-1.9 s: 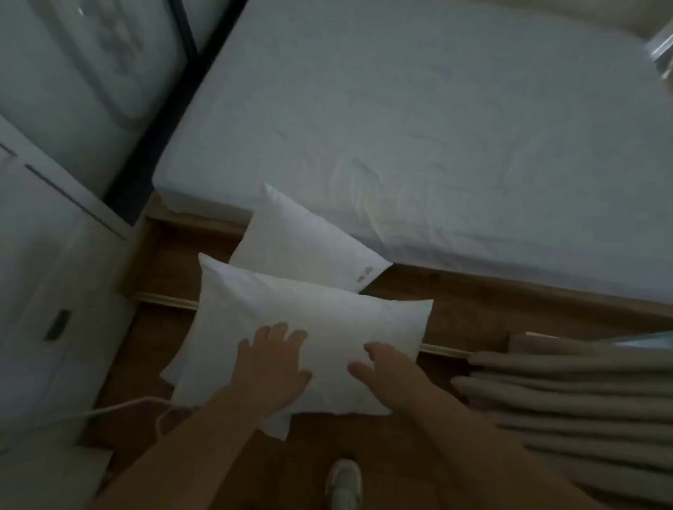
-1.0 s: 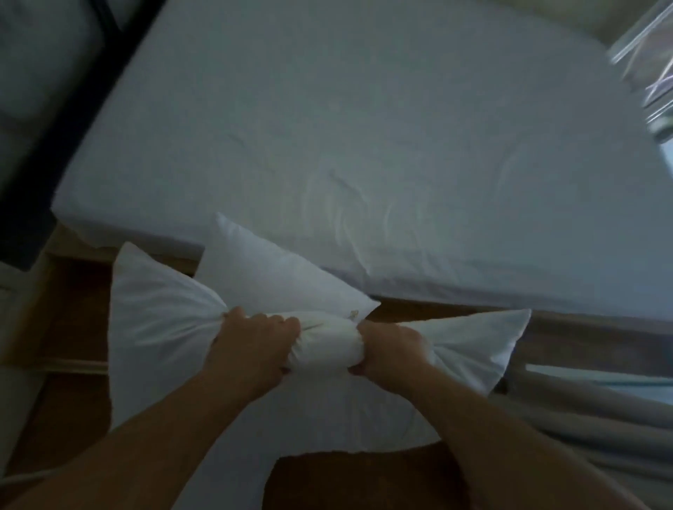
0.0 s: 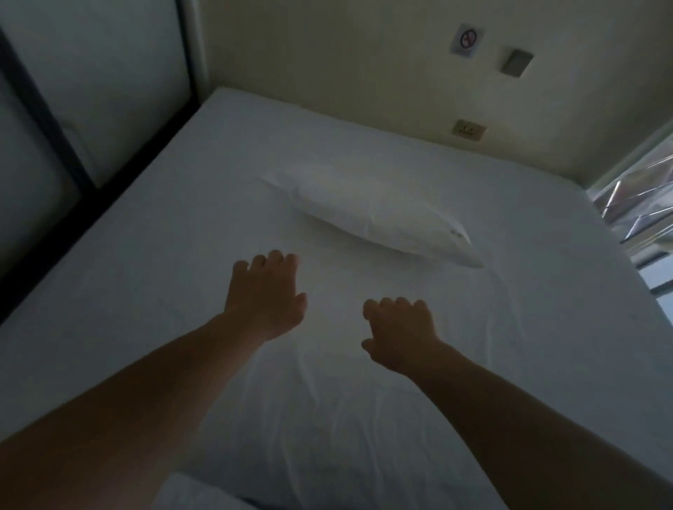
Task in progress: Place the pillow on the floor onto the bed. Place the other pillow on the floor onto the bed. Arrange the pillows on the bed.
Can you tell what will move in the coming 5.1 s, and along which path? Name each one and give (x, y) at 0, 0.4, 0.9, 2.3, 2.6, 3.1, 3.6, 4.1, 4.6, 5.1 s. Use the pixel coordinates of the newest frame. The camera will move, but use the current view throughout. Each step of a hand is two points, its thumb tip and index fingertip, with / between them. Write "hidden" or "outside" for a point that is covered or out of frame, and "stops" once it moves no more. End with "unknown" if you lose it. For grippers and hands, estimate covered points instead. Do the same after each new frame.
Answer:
white pillow with gold lettering: (200, 495) (200, 495) (200, 495) (224, 292) (235, 306) (231, 300) (222, 247) (220, 178) (230, 175) (233, 186)
left hand: (305, 291)/(294, 262) (203, 401)/(192, 367) outside (160, 297)/(148, 288) (205, 305)/(171, 277) (219, 274)/(199, 278) (204, 210)/(184, 222) (222, 153)/(208, 148) (235, 173)/(200, 159) (218, 152)/(206, 160)
right hand: (360, 337)/(368, 309) (263, 424)/(273, 386) outside (247, 245)/(232, 215) (250, 268)/(234, 230) (227, 256)/(235, 246) (213, 185)/(236, 187) (233, 126)/(239, 117) (229, 118)/(265, 123) (241, 123)/(255, 132)

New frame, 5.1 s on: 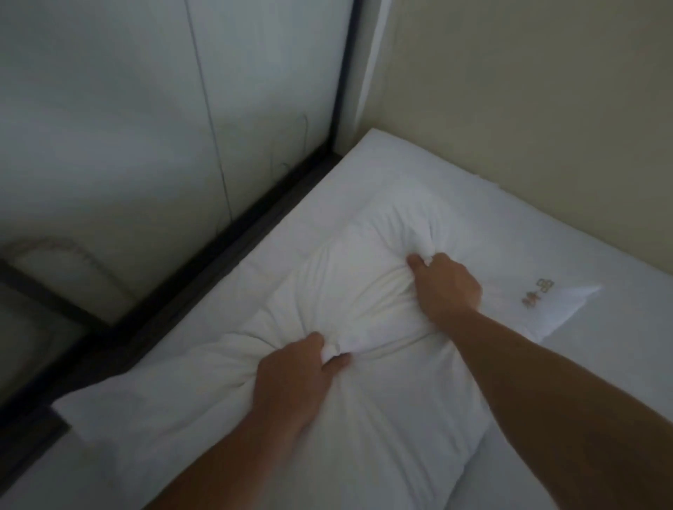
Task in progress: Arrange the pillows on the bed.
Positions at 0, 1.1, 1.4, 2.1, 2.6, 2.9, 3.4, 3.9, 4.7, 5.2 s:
white pillow with gold lettering: (352, 363) (393, 219) (416, 194) (429, 200) (435, 310) stops
left hand: (352, 347)/(318, 360) (382, 273)/(347, 247) (379, 225)/(362, 231) (418, 189)/(416, 170) (403, 243)/(394, 214) (371, 239)/(358, 215) (396, 280)/(376, 255) (509, 399)/(485, 355) outside unknown
right hand: (415, 252)/(433, 267) (401, 209)/(428, 192) (416, 192)/(436, 181) (424, 190)/(438, 174) (411, 231)/(418, 209) (432, 249)/(449, 226) (456, 308)/(484, 285) (534, 371)/(551, 336) outside unknown

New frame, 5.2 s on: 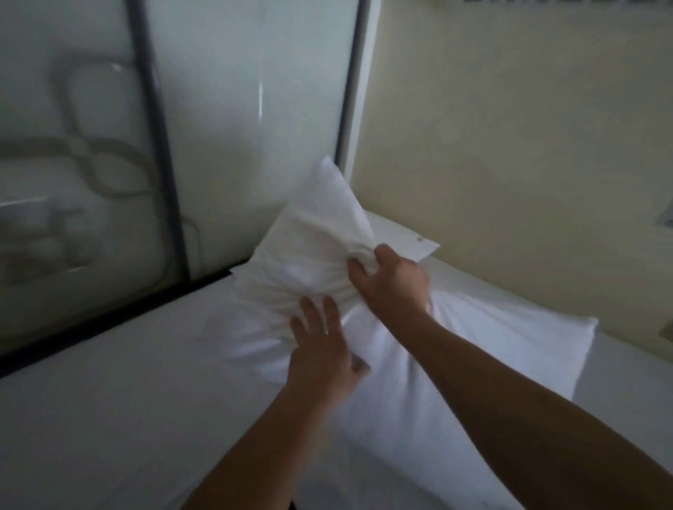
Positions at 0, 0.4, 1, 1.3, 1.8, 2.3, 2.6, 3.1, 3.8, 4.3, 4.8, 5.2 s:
white pillow with gold lettering: (410, 352) (222, 329) (202, 427) (202, 432) (107, 292) (134, 425) (139, 428) (116, 378) (125, 373) (130, 397) (123, 418) (113, 400)
left hand: (370, 361)/(324, 296) (95, 455)/(103, 425) (120, 384)/(100, 351) (126, 394)/(106, 403) outside (71, 400)/(25, 368) (117, 393)/(95, 368) (94, 333)/(64, 355) (80, 370)/(62, 352) (81, 417)/(42, 403) (67, 451)/(41, 426) (118, 392)/(91, 370)
right hand: (352, 261)/(379, 270) (95, 407)/(101, 386) (252, 351)/(282, 350) (257, 353)/(269, 365) (210, 286)/(221, 292) (223, 351)/(253, 331) (180, 359)/(208, 348) (167, 284)/(192, 301) (180, 311)/(188, 301) (137, 364)/(144, 337) (145, 395)/(154, 369) (129, 375)/(127, 346)

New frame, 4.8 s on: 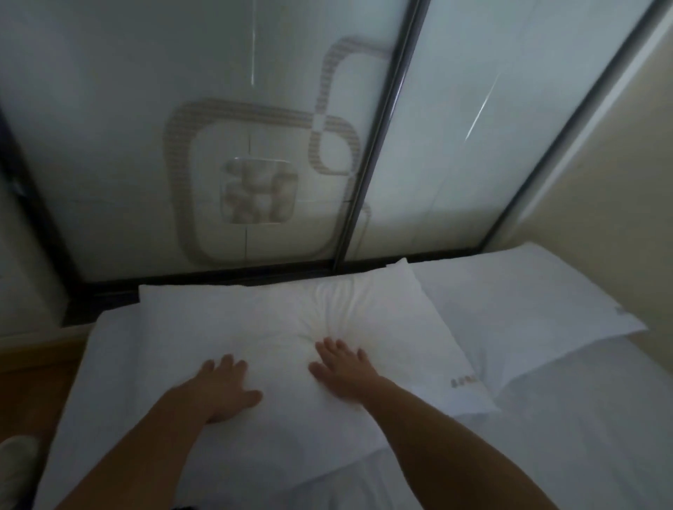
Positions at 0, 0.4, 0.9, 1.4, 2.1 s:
white pillow with gold lettering: (294, 379) (293, 358) (298, 369) (296, 359) (282, 362)
left hand: (260, 390)/(243, 355) (300, 356)/(283, 324) (273, 377)/(253, 385) (260, 349)/(245, 356) (262, 362)/(233, 330)
right hand: (313, 365)/(320, 342) (308, 343)/(310, 314) (391, 328)/(398, 336) (390, 314)/(394, 324) (322, 323)/(336, 303)

